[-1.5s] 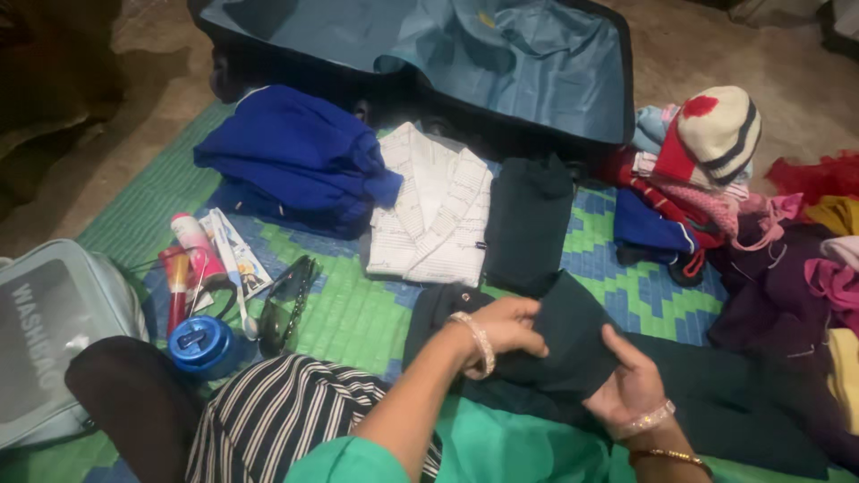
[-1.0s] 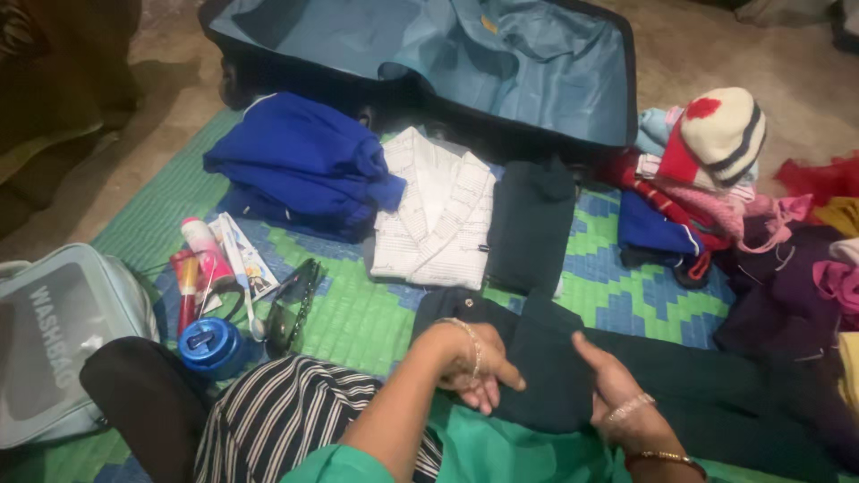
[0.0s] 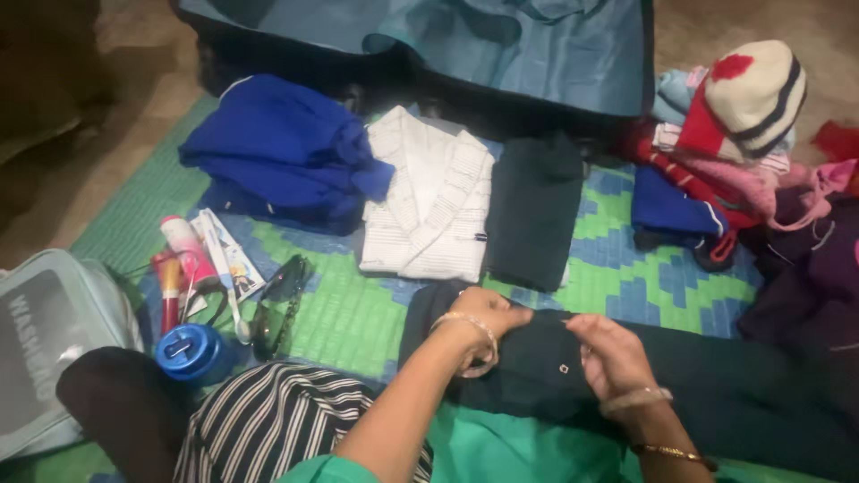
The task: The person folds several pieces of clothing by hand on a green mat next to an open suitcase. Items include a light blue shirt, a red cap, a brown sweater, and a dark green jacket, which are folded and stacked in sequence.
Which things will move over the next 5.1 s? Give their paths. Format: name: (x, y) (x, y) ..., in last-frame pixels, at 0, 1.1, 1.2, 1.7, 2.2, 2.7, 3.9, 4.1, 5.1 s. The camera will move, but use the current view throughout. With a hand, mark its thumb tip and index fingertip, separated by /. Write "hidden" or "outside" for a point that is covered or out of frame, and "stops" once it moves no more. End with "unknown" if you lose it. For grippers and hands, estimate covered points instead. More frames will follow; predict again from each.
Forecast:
dark green cargo trousers: (597, 373) (614, 377) (610, 375) (600, 365) (591, 364) (588, 367) (581, 363) (588, 360) (544, 362)
left hand: (523, 315)/(507, 324) (584, 388)/(560, 312) (586, 391)/(561, 313) (712, 395)/(675, 314) (739, 413)/(690, 329) (756, 425)/(735, 351) (781, 344)/(729, 320) (769, 336)/(712, 309) (552, 331)/(523, 298)
right hand: (580, 332)/(575, 326) (659, 381)/(688, 341) (708, 386)/(743, 358) (841, 365)/(842, 358) (802, 335)/(820, 336) (813, 373)/(833, 402) (783, 450)/(747, 448) (665, 436)/(637, 417) (699, 381)/(690, 385)

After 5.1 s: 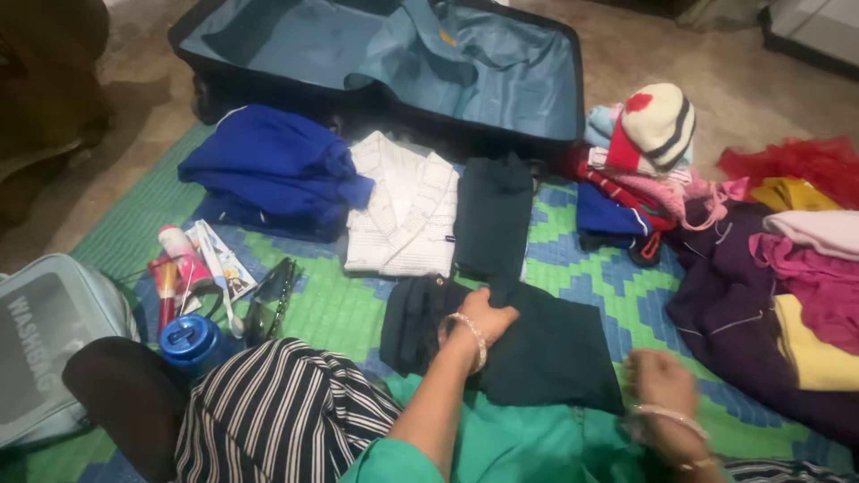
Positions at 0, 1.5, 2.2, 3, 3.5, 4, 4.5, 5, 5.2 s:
dark green cargo trousers: (507, 343) (506, 335) (498, 334) (502, 338) (506, 341) (514, 344) (504, 333) (480, 341) (532, 339)
left hand: (512, 314)/(488, 292) (547, 277)/(541, 256) (583, 310)/(585, 301) (590, 334)/(586, 311) (609, 313)/(607, 306) (601, 337)/(587, 289) (483, 239)/(492, 262) (470, 269)/(467, 266) (494, 290)/(491, 291)
right hand: (635, 354)/(629, 360) (607, 388)/(608, 341) (610, 386)/(621, 371) (614, 396)/(614, 364) (618, 390)/(621, 355) (614, 349)/(633, 348) (523, 297)/(537, 270) (505, 311)/(498, 287) (623, 312)/(619, 296)

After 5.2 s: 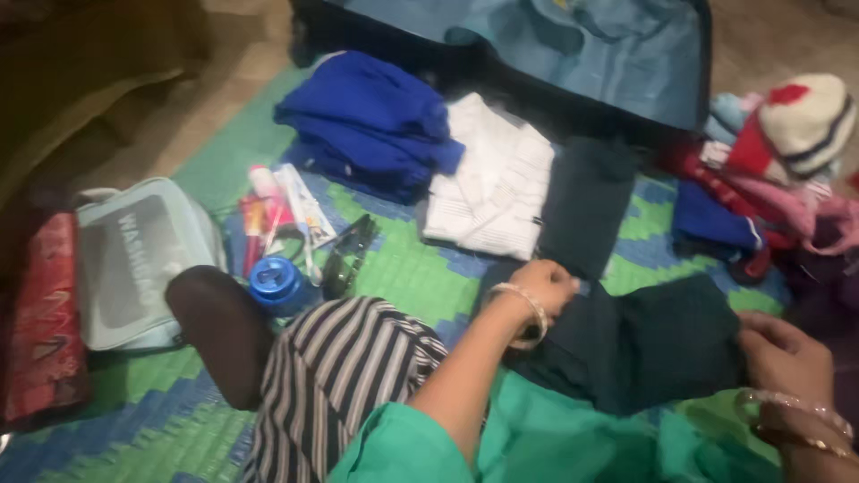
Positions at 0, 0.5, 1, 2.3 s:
dark green cargo trousers: (611, 342) (595, 349) (589, 352) (600, 350)
left hand: (581, 284)/(573, 283) (715, 413)/(709, 402) (711, 416)/(713, 390) (769, 434)/(733, 363)
right hand: (726, 332)/(722, 313) (721, 330)/(713, 314) (695, 341)/(692, 333) (744, 334)/(740, 317)

